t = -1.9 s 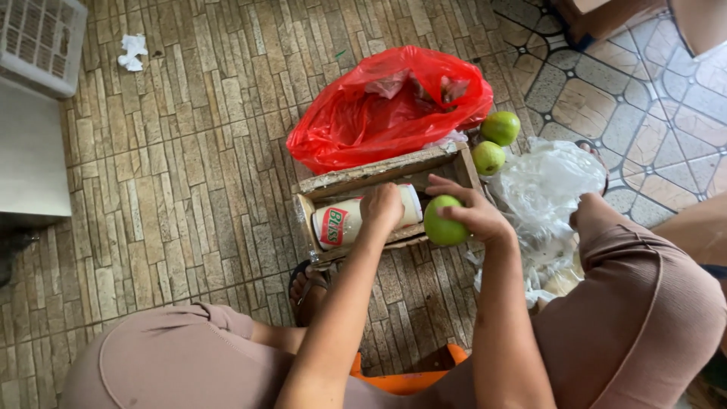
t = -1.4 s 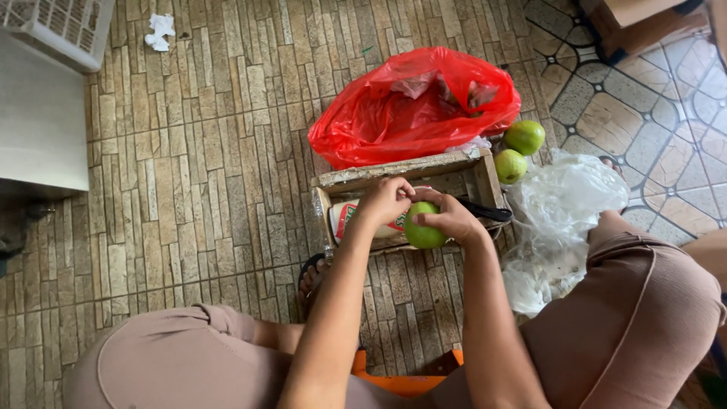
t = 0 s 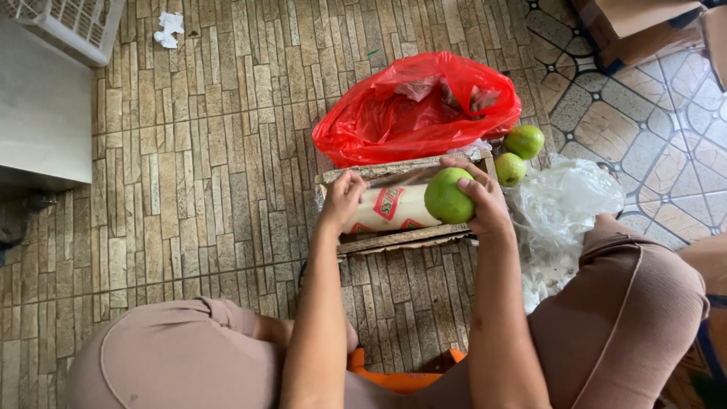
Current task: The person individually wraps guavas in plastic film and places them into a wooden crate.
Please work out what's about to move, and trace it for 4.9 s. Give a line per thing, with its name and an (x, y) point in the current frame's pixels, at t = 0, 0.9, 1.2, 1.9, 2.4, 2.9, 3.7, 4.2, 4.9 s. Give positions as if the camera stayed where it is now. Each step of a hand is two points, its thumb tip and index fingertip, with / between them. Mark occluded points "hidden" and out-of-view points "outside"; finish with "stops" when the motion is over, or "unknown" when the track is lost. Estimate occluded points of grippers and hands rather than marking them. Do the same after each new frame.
large green guava: (450, 195) (448, 196) (454, 194) (451, 202) (445, 196) (391, 215) (397, 205) stops
piece of clear cling film: (392, 178) (406, 175) (400, 176) (419, 175) (426, 167) (416, 187) (400, 232) (399, 213) (407, 203)
left hand: (365, 184)/(364, 189) (390, 206)/(388, 208) (361, 192)/(363, 196) (435, 183)/(434, 170) (424, 150)/(430, 149) (430, 166)/(437, 164) (423, 262)/(420, 261) (414, 216)/(403, 224) (407, 176)/(381, 196)
right hand: (456, 184)/(444, 162) (455, 188)/(438, 160) (463, 185)/(448, 159) (462, 191)/(440, 160) (466, 190)/(447, 177) (401, 194)/(406, 203) (405, 191)/(409, 195) (403, 189)/(412, 191) (398, 205)/(415, 189)

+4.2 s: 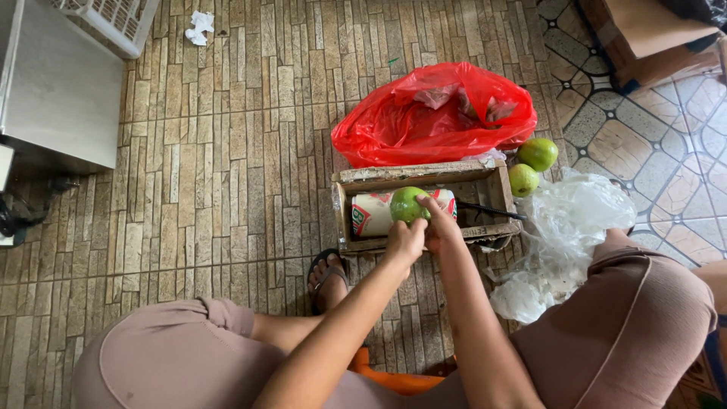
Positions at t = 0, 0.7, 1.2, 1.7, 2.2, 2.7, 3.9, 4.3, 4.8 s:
large green guava: (409, 206) (414, 205) (409, 203) (407, 210) (408, 227) (419, 257) (421, 276) (418, 282) (456, 309)
black knife: (488, 210) (488, 210) (488, 210) (488, 210) (488, 210) (475, 209) hidden (500, 224) (501, 197)
piece of clear cling film: (410, 216) (420, 205) (415, 202) (399, 207) (412, 224) (413, 251) (415, 259) (414, 268) (456, 301)
left hand: (427, 218)/(414, 226) (422, 177)/(394, 197) (425, 198)/(404, 191) (420, 226)/(384, 198) (388, 195)/(395, 222) (426, 249)/(409, 237) (426, 274)/(406, 252) (422, 284)/(413, 254) (453, 321)/(474, 287)
right hand: (416, 193)/(423, 196) (411, 206)/(428, 192) (434, 188)/(421, 209) (412, 194)/(419, 198) (406, 242)/(420, 204) (470, 207)/(479, 198) (437, 239)/(425, 236) (518, 222)/(511, 221) (509, 214)/(500, 199)

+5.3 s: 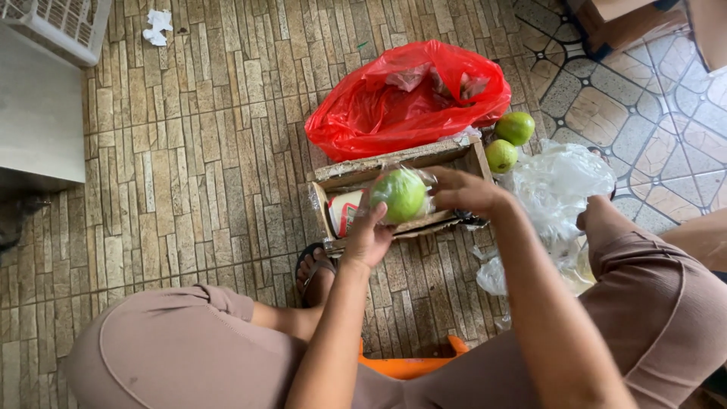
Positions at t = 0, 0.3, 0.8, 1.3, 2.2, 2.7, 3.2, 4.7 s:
large green guava: (399, 194) (399, 191) (388, 206) (375, 221) (402, 198) (427, 181) (414, 187) (429, 181)
piece of clear cling film: (400, 189) (398, 187) (386, 200) (369, 194) (397, 198) (421, 189) (406, 186) (419, 183)
left hand: (391, 199)/(387, 169) (398, 206)/(381, 176) (386, 181)/(380, 185) (365, 142)/(360, 143) (399, 184)/(404, 186) (384, 182)/(388, 170) (386, 176)/(386, 173) (392, 161)/(398, 191)
right hand: (428, 205)/(413, 172) (394, 200)/(407, 171) (371, 238)/(391, 177) (366, 257)/(375, 191) (396, 216)/(411, 169) (460, 167)/(422, 174) (436, 174)/(413, 177) (463, 166)/(428, 167)

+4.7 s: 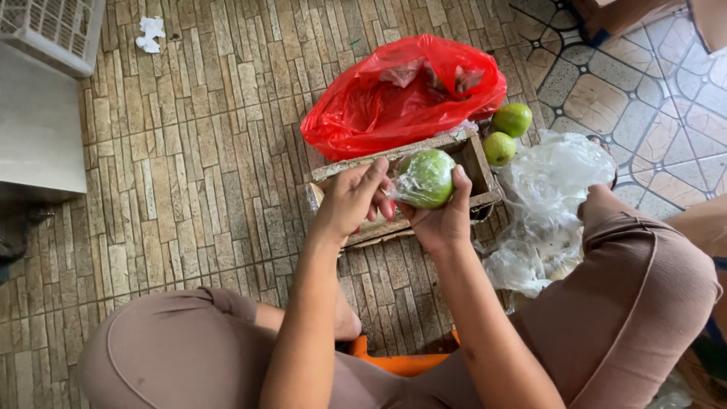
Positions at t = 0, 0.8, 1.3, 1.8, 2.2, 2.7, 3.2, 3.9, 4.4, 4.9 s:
large green guava: (426, 178) (409, 189) (416, 186) (401, 204) (398, 223) (390, 219) (397, 202) (399, 202) (416, 183) (422, 181)
piece of clear cling film: (415, 181) (398, 182) (407, 183) (391, 187) (394, 207) (388, 212) (393, 199) (397, 200) (413, 183) (420, 181)
left hand: (385, 160)/(394, 190) (369, 154)/(372, 141) (388, 159)/(394, 171) (353, 134)/(361, 146) (386, 149)/(386, 160) (383, 177)/(385, 187) (382, 160)/(381, 168) (385, 162)/(384, 176) (391, 166)/(386, 170) (406, 196)/(400, 197)
right hand: (459, 161)/(424, 164) (432, 175)/(404, 174) (443, 176)/(411, 172) (432, 191)/(392, 185) (431, 210)/(382, 194) (414, 192)/(380, 196) (400, 201)/(401, 175) (424, 193)/(395, 188) (446, 175)/(418, 168) (441, 186)/(443, 162)

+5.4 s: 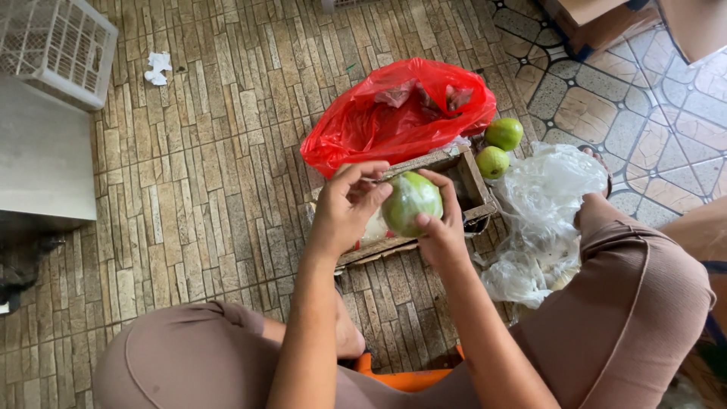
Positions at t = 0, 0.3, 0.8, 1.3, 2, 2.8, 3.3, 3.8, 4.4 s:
large green guava: (411, 203) (413, 216) (475, 208) (583, 212) outside outside outside hidden hidden
piece of clear cling film: (408, 201) (410, 213) (474, 207) (583, 212) outside outside outside hidden hidden
left hand: (390, 188)/(387, 169) (401, 192)/(400, 192) (461, 169)/(461, 166) (532, 189)/(536, 173) (603, 288)/(604, 289) (592, 314)/(596, 316) (589, 314)/(590, 317) (580, 286)/(572, 279) (430, 162)/(431, 164)
right hand: (418, 217)/(424, 173) (418, 232)/(417, 180) (513, 201)/(482, 180) (642, 225)/(582, 189) outside outside outside outside (486, 97)/(500, 98)

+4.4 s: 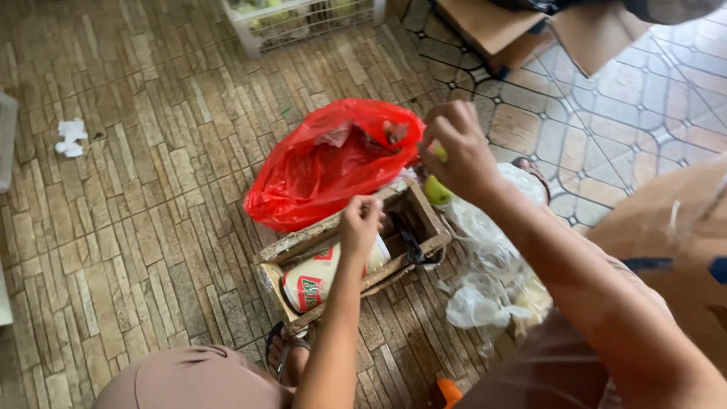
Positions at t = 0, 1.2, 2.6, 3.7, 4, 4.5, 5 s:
large green guava: hidden hidden (365, 239) (378, 248) (386, 225) (401, 234) (381, 229)
small translucent white plastic bag: hidden hidden (354, 200) (334, 243) (342, 204) (404, 202) (441, 217)
left hand: (378, 203)/(378, 204) (343, 146)/(326, 140) (350, 202)/(354, 213) (293, 239)/(311, 236) (324, 213)/(298, 190) (431, 260)/(387, 194) (344, 209)/(385, 211)
right hand: (416, 144)/(429, 144) (383, 163)/(384, 140) (368, 209)/(365, 187) (405, 221)/(370, 220) (404, 211)/(401, 191) (437, 197)/(428, 199) (479, 198)/(464, 200)

